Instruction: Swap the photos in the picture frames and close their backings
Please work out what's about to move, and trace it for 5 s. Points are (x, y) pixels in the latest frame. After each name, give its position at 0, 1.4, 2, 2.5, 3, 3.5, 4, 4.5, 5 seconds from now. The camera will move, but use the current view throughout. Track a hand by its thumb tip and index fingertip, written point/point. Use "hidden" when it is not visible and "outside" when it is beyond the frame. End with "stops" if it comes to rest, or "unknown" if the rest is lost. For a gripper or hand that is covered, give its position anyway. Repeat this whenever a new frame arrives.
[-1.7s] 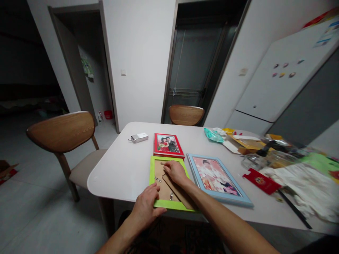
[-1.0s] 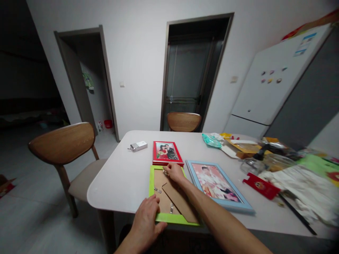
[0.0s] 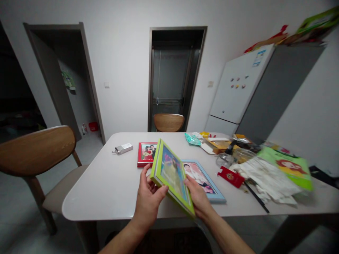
green picture frame: (172, 175) (197, 179) stops
red picture frame: (148, 153) (149, 154) (134, 167) (141, 193) (149, 194) (149, 194) stops
left hand: (168, 187)/(156, 169) (147, 172)/(146, 160) (139, 166)/(138, 159) (131, 199)/(128, 183) (134, 204)/(133, 185) stops
right hand: (183, 179)/(180, 172) (160, 160)/(162, 161) (142, 192)/(138, 169) (150, 212)/(146, 201) (164, 191)/(159, 185) (161, 184)/(160, 186) (148, 209)/(146, 210) (136, 187)/(137, 189) (146, 175)/(148, 176)

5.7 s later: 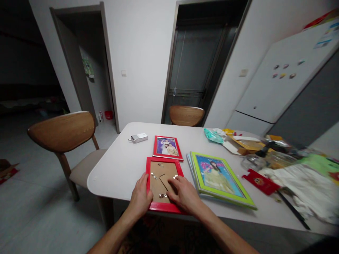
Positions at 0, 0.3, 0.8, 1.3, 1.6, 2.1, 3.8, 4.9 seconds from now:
brown backing board: (165, 181) (166, 180) (137, 177) (132, 180) (128, 179) stops
photo of couple with red dress: hidden hidden (167, 183) (167, 184) (170, 180) (158, 160) (154, 174) (169, 181)
left hand: (148, 191)/(149, 174) (154, 187)/(151, 176) (127, 173)/(126, 177) (120, 177)/(117, 169) (149, 189)/(148, 174) (156, 182)/(157, 165) (147, 187)/(150, 178) unknown
right hand: (169, 193)/(169, 183) (172, 186)/(170, 179) (177, 180)/(176, 173) (184, 182)/(181, 169) (184, 175)/(185, 161) (183, 174)/(183, 161) (168, 168)/(163, 164) (177, 171)/(174, 166)

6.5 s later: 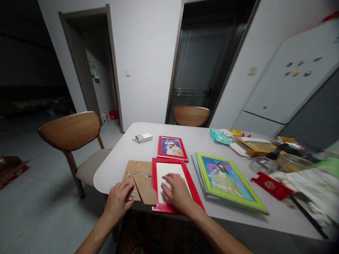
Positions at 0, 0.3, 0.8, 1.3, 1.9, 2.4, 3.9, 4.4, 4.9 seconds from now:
brown backing board: (138, 181) (137, 178) (162, 178) (172, 180) (170, 180) (170, 180) (170, 180) (170, 180) (172, 186)
left hand: (131, 198)/(135, 186) (128, 198)/(127, 185) (156, 198)/(154, 183) (166, 203)/(167, 190) (169, 210)/(166, 200) (166, 209)/(164, 200) (166, 211)/(163, 200) (164, 211)/(164, 198) (173, 221)/(175, 200)
right hand: (163, 184)/(162, 178) (140, 200)/(142, 185) (179, 197)/(171, 181) (183, 198)/(178, 187) (183, 179)/(181, 179) (173, 196)/(170, 193) unknown

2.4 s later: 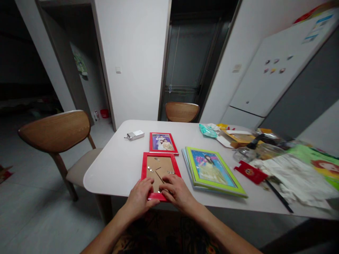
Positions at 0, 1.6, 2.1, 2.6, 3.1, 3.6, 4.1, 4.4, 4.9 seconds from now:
red picture frame: (162, 176) (161, 177) (160, 176) (163, 182) (165, 158) (215, 163) (214, 168) stops
red picture frame: (163, 143) (163, 143) (163, 143) (163, 143) (163, 143) (163, 143) (163, 143) (163, 143) (152, 164)
brown backing board: (160, 174) (160, 174) (160, 174) (162, 180) hidden hidden hidden hidden hidden
purple wedding photo: (163, 143) (163, 143) (163, 143) (163, 143) (163, 143) (163, 143) (163, 143) (163, 142) (152, 163)
left hand: (157, 203)/(155, 195) (156, 205)/(154, 195) (155, 205)/(154, 193) (164, 213)/(165, 194) (167, 179)/(164, 173) (198, 175)/(193, 163) (179, 166)/(174, 155) (166, 159)/(163, 150) (155, 192)/(151, 180)

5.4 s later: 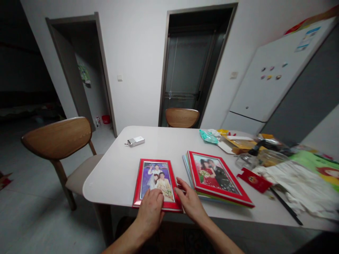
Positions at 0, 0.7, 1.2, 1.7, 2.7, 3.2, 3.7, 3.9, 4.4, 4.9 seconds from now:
red picture frame: (157, 183) (154, 176) (158, 179) stops
brown backing board: hidden (154, 174) (157, 179) (157, 179) (157, 179) (157, 179) (157, 179) (158, 179) (156, 176) (139, 174)
left hand: (161, 210)/(166, 200) (146, 193)/(137, 175) (148, 201)/(142, 184) (151, 204)/(148, 193) (151, 206)/(146, 197) (151, 206)/(147, 196) (152, 205)/(147, 196) (151, 205)/(147, 196) (149, 195)/(146, 179) (129, 176)/(130, 178)
right hand: (177, 186)/(176, 176) (159, 187)/(158, 177) (161, 192)/(156, 185) (159, 194)/(152, 193) (152, 167)/(153, 167) (160, 167)/(157, 162) (171, 173)/(168, 172) (167, 178)/(166, 175) (165, 185)/(163, 174) (166, 181)/(164, 176)

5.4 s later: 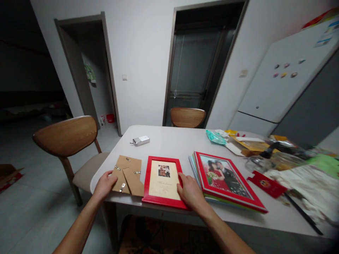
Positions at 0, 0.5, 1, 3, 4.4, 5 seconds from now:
purple wedding photo: (165, 179) (166, 177) (156, 163) (169, 175) (164, 178) (167, 179)
left hand: (118, 176)/(117, 172) (145, 185)/(142, 170) (155, 180)/(155, 163) (172, 205)/(174, 198) (133, 197)/(131, 180) (131, 197)/(128, 180)
right hand: (180, 183)/(179, 173) (181, 176)/(185, 163) (180, 176)/(183, 163) (172, 170)/(164, 170) (162, 177)/(161, 173) (143, 190)/(140, 179)

